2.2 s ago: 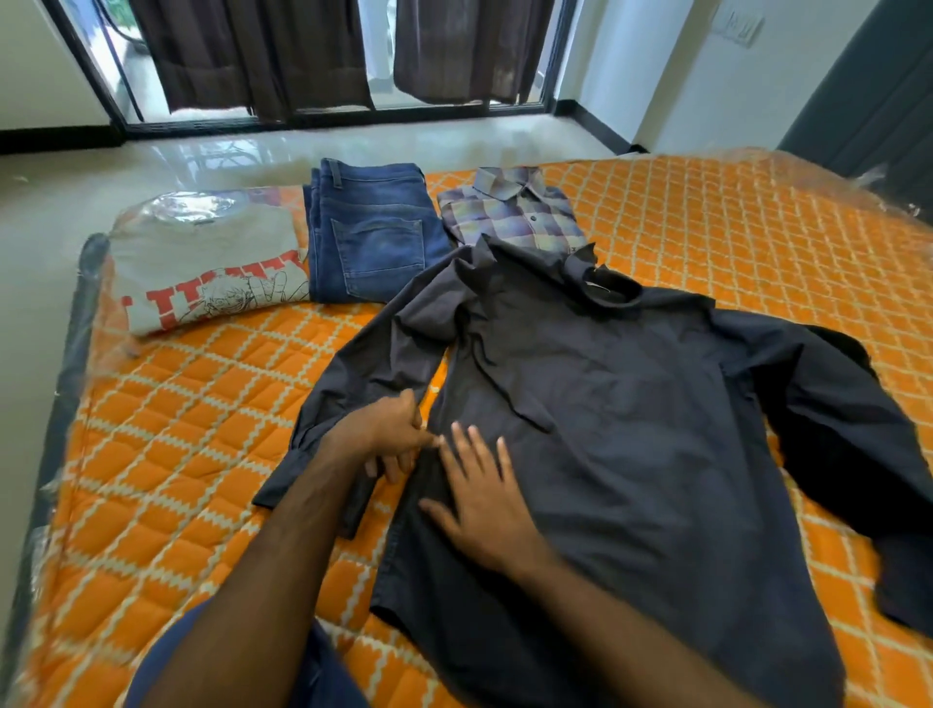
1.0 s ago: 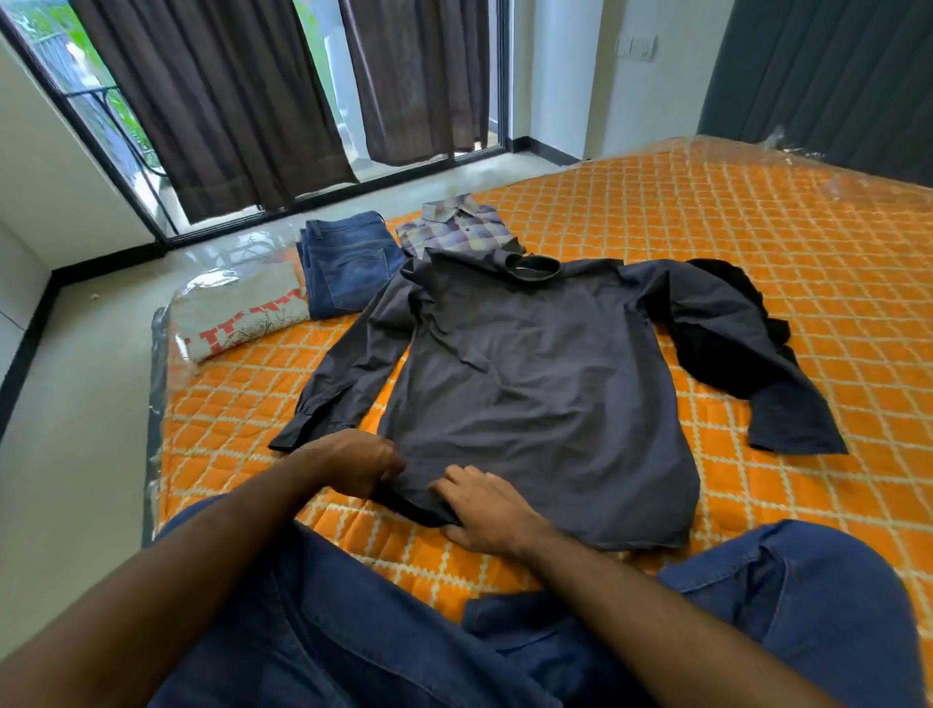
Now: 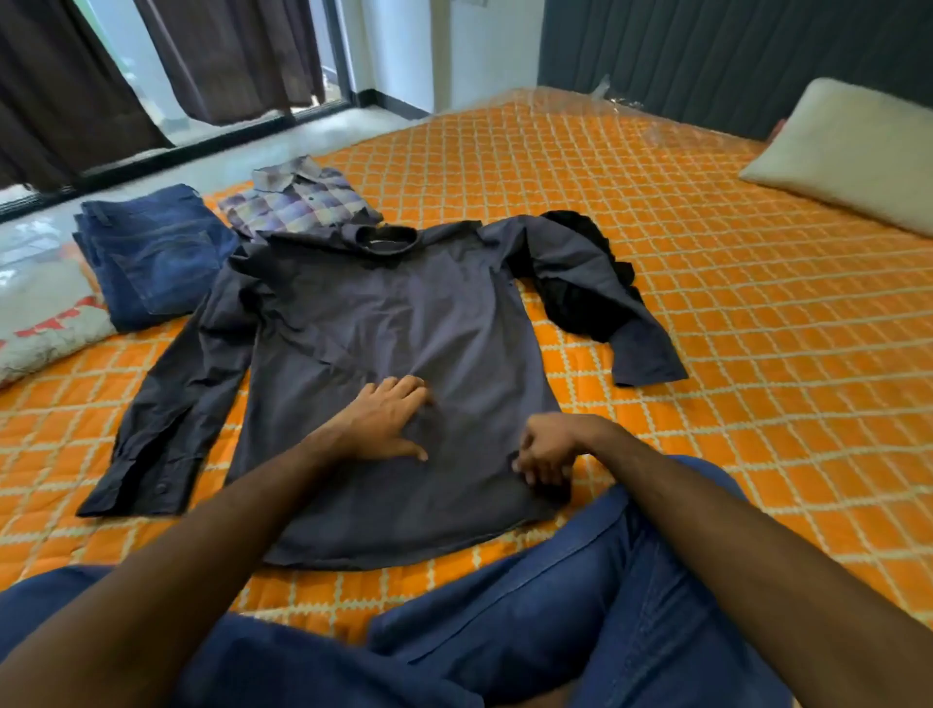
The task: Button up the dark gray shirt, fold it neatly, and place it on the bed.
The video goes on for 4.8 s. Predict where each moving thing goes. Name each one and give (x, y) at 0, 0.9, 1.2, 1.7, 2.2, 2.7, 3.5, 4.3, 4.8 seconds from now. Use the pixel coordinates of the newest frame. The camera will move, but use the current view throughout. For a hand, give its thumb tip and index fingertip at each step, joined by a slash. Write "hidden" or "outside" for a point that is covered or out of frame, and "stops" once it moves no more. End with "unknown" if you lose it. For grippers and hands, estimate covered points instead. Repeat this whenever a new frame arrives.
dark gray button-up shirt: (391, 372) (404, 377) (416, 376) (394, 344) (395, 345) (398, 346) (395, 356) (394, 349) (402, 341)
left hand: (431, 455)/(431, 403) (375, 369)/(369, 344) (287, 351)/(265, 332) (264, 337)/(259, 324) (270, 319)/(249, 322) (252, 320)/(243, 332) (218, 335)/(184, 303) (293, 362)/(265, 340) (308, 384)/(296, 388)
right hand: (520, 466)/(538, 479) (417, 380)/(420, 345) (353, 334)/(351, 309) (308, 278)/(317, 254) (282, 300)/(285, 271) (278, 294)/(307, 265) (280, 302)/(285, 274) (352, 272)/(344, 272) (349, 311)/(371, 309)

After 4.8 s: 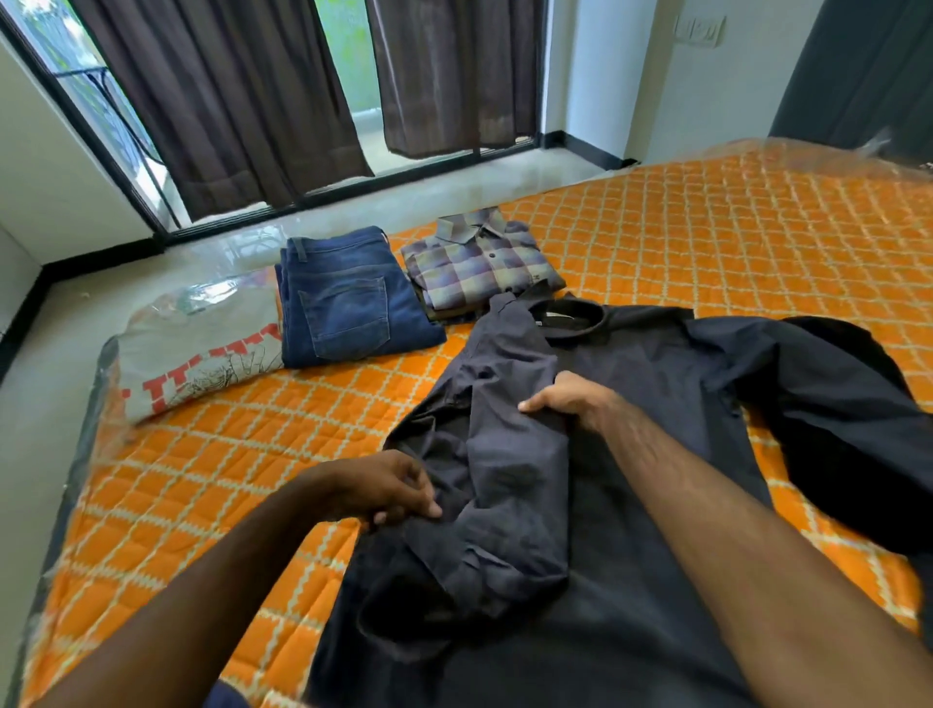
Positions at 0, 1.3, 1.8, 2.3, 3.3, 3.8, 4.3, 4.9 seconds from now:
dark gray button-up shirt: (569, 474) (611, 523) (621, 543) (622, 526) (614, 474) (614, 466) stops
left hand: (445, 518)/(430, 511) (443, 695)/(476, 580) outside/(465, 661) outside (541, 456)/(550, 359) (534, 455)/(560, 364) (550, 448)/(562, 361) (553, 344)/(546, 334)
right hand: (507, 411)/(530, 406) (617, 422)/(632, 419) (587, 475)/(582, 452) (523, 484)/(545, 508) (591, 364)/(616, 365) (667, 355)/(660, 373) (716, 392)/(690, 376) (488, 491)/(492, 474)

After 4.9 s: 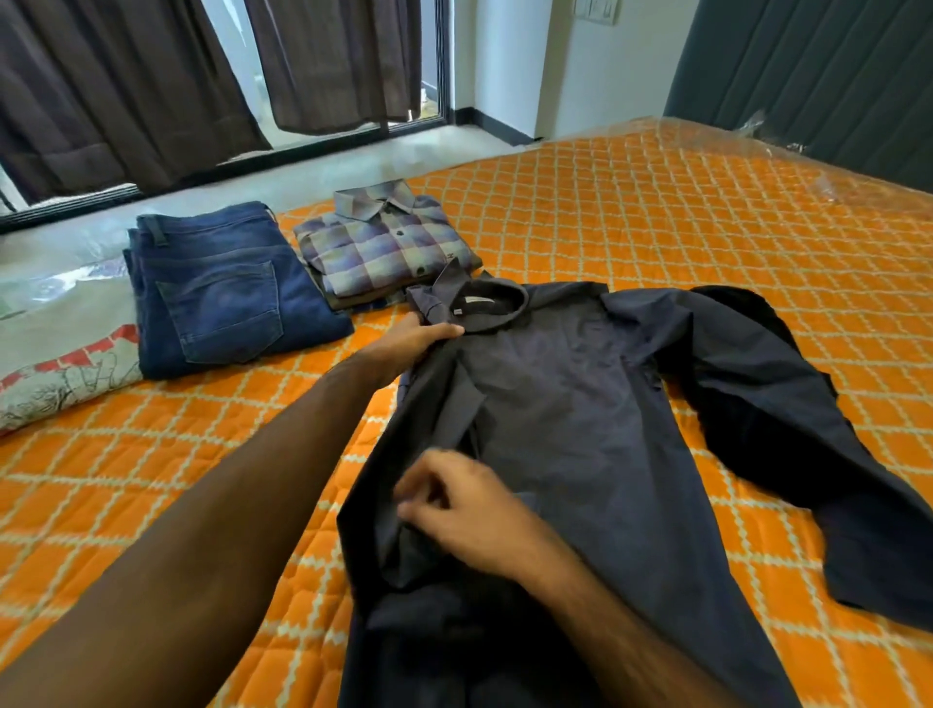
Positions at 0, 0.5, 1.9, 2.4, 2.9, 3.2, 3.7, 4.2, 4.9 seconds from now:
dark gray button-up shirt: (547, 460) (531, 483) (536, 537) (546, 598) (549, 607) (541, 577) (550, 592) (536, 556) (539, 541)
left hand: (469, 330)/(462, 319) (411, 330)/(421, 332) (419, 602)/(420, 582) outside/(403, 638) outside outside outside (351, 696)/(337, 674) (626, 466)/(617, 447)
right hand: (402, 507)/(407, 486) (462, 665)/(477, 658) (457, 587)/(447, 593) outside outside/(496, 696) outside outside outside/(505, 633) (685, 648)/(760, 626)

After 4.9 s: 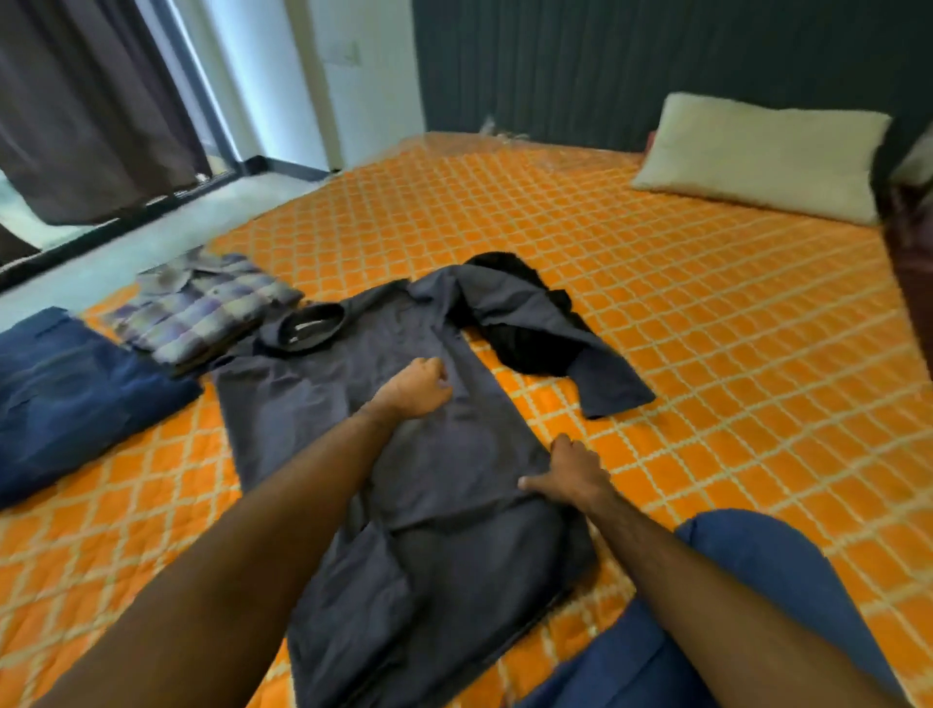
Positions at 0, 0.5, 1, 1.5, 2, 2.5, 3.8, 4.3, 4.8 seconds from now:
dark gray button-up shirt: (408, 467) (434, 451) (407, 462) (380, 476) (380, 480) (382, 472) (358, 433) (354, 437) (365, 471)
left hand: (445, 391)/(440, 382) (482, 343)/(454, 334) (410, 321)/(405, 302) (338, 385)/(339, 363) (416, 380)/(414, 388) (356, 348)/(374, 355) (306, 380)/(307, 385) (330, 365)/(318, 346) (341, 433)/(370, 402)
right hand: (514, 482)/(556, 450) (535, 510)/(537, 456) (504, 507)/(465, 428) (442, 602)/(402, 511) (506, 371)/(503, 325) (504, 356)/(483, 328) (351, 307)/(353, 308) (335, 306)/(352, 322) (404, 411)/(422, 402)

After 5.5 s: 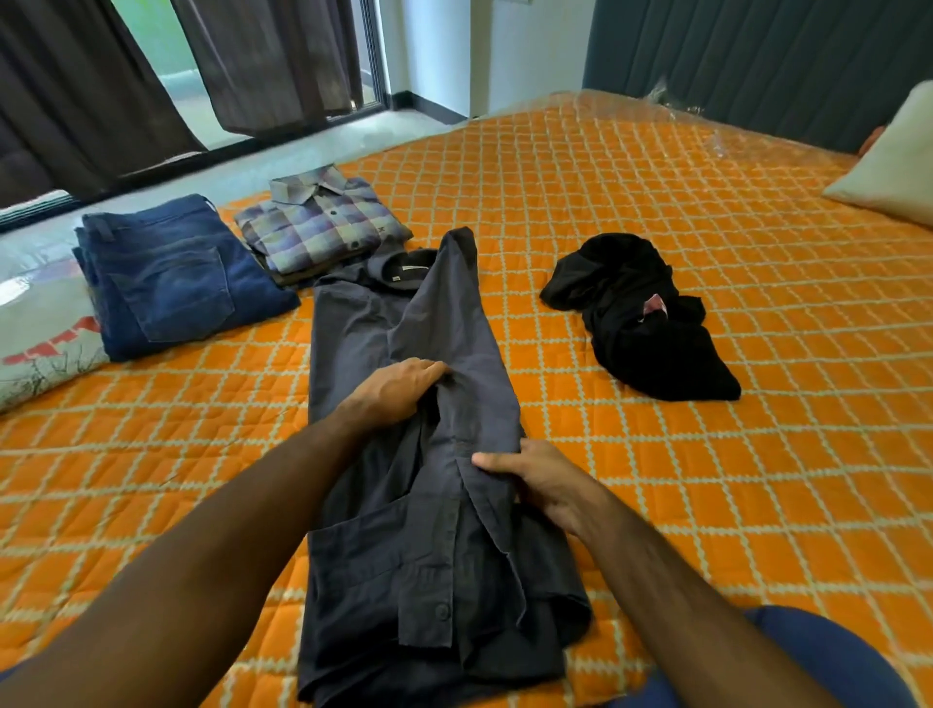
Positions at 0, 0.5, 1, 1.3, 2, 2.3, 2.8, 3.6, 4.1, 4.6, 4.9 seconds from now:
dark gray button-up shirt: (423, 445) (419, 450) (423, 449) (426, 458) (424, 448) (422, 449) (421, 450) (434, 476) (434, 450) (431, 437) (444, 522)
left hand: (410, 391)/(443, 367) (418, 395)/(448, 367) (446, 575)/(484, 524) (445, 611)/(488, 541) (444, 526)/(461, 462) (459, 689)/(449, 531) (396, 610)/(431, 529) (397, 508)/(417, 505) (405, 458)/(404, 400) (391, 559)/(418, 484) (401, 705)/(431, 628)
right hand: (472, 459)/(472, 457) (497, 520)/(481, 512) (527, 575)/(540, 506) (561, 580)/(534, 556) (496, 516)/(497, 447) (470, 595)/(466, 494) (480, 604)/(457, 511) (522, 496)/(485, 501) (468, 421)/(454, 373) (484, 558)/(431, 475) (522, 630)/(451, 582)

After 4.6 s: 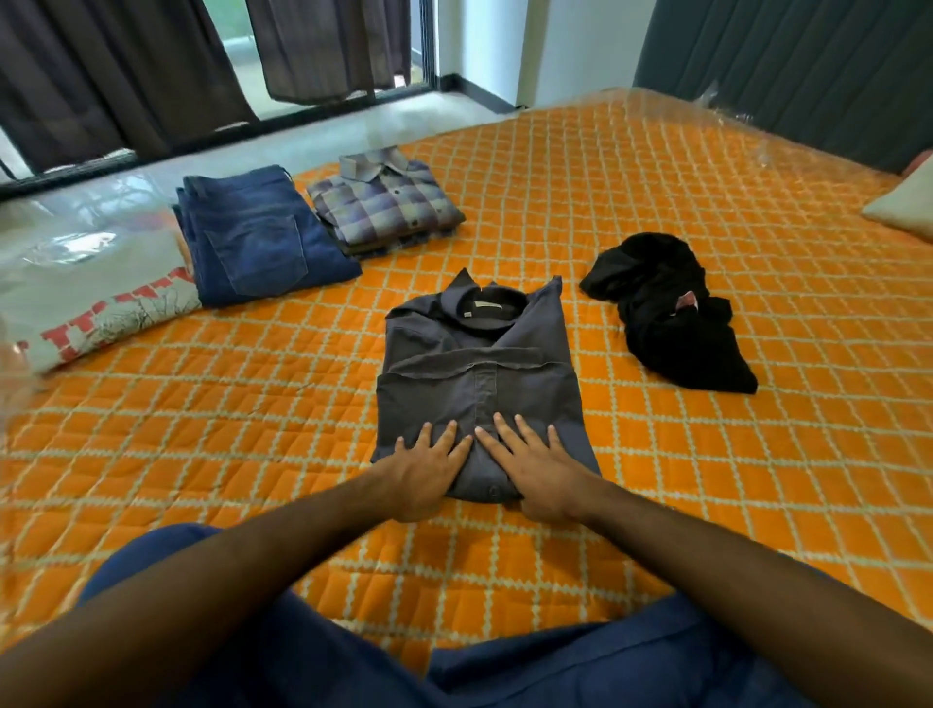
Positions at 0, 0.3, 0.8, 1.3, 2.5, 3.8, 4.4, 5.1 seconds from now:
dark gray button-up shirt: (481, 394) (494, 460) (491, 466) (492, 439) (487, 394) (458, 412) (482, 436) (486, 427)
left hand: (441, 491)/(466, 433) (459, 588)/(478, 543) (473, 384)/(477, 367) (460, 328)/(442, 336) (445, 382)/(435, 377) (391, 405)/(380, 404) (513, 395)/(508, 346) (546, 475)/(531, 439)
right hand: (518, 499)/(479, 426) (553, 551)/(494, 511) (557, 535)/(504, 510) (561, 479)/(523, 477) (476, 415)/(489, 364) (526, 410)/(534, 397) (537, 388)/(540, 390) (549, 394)/(564, 416)

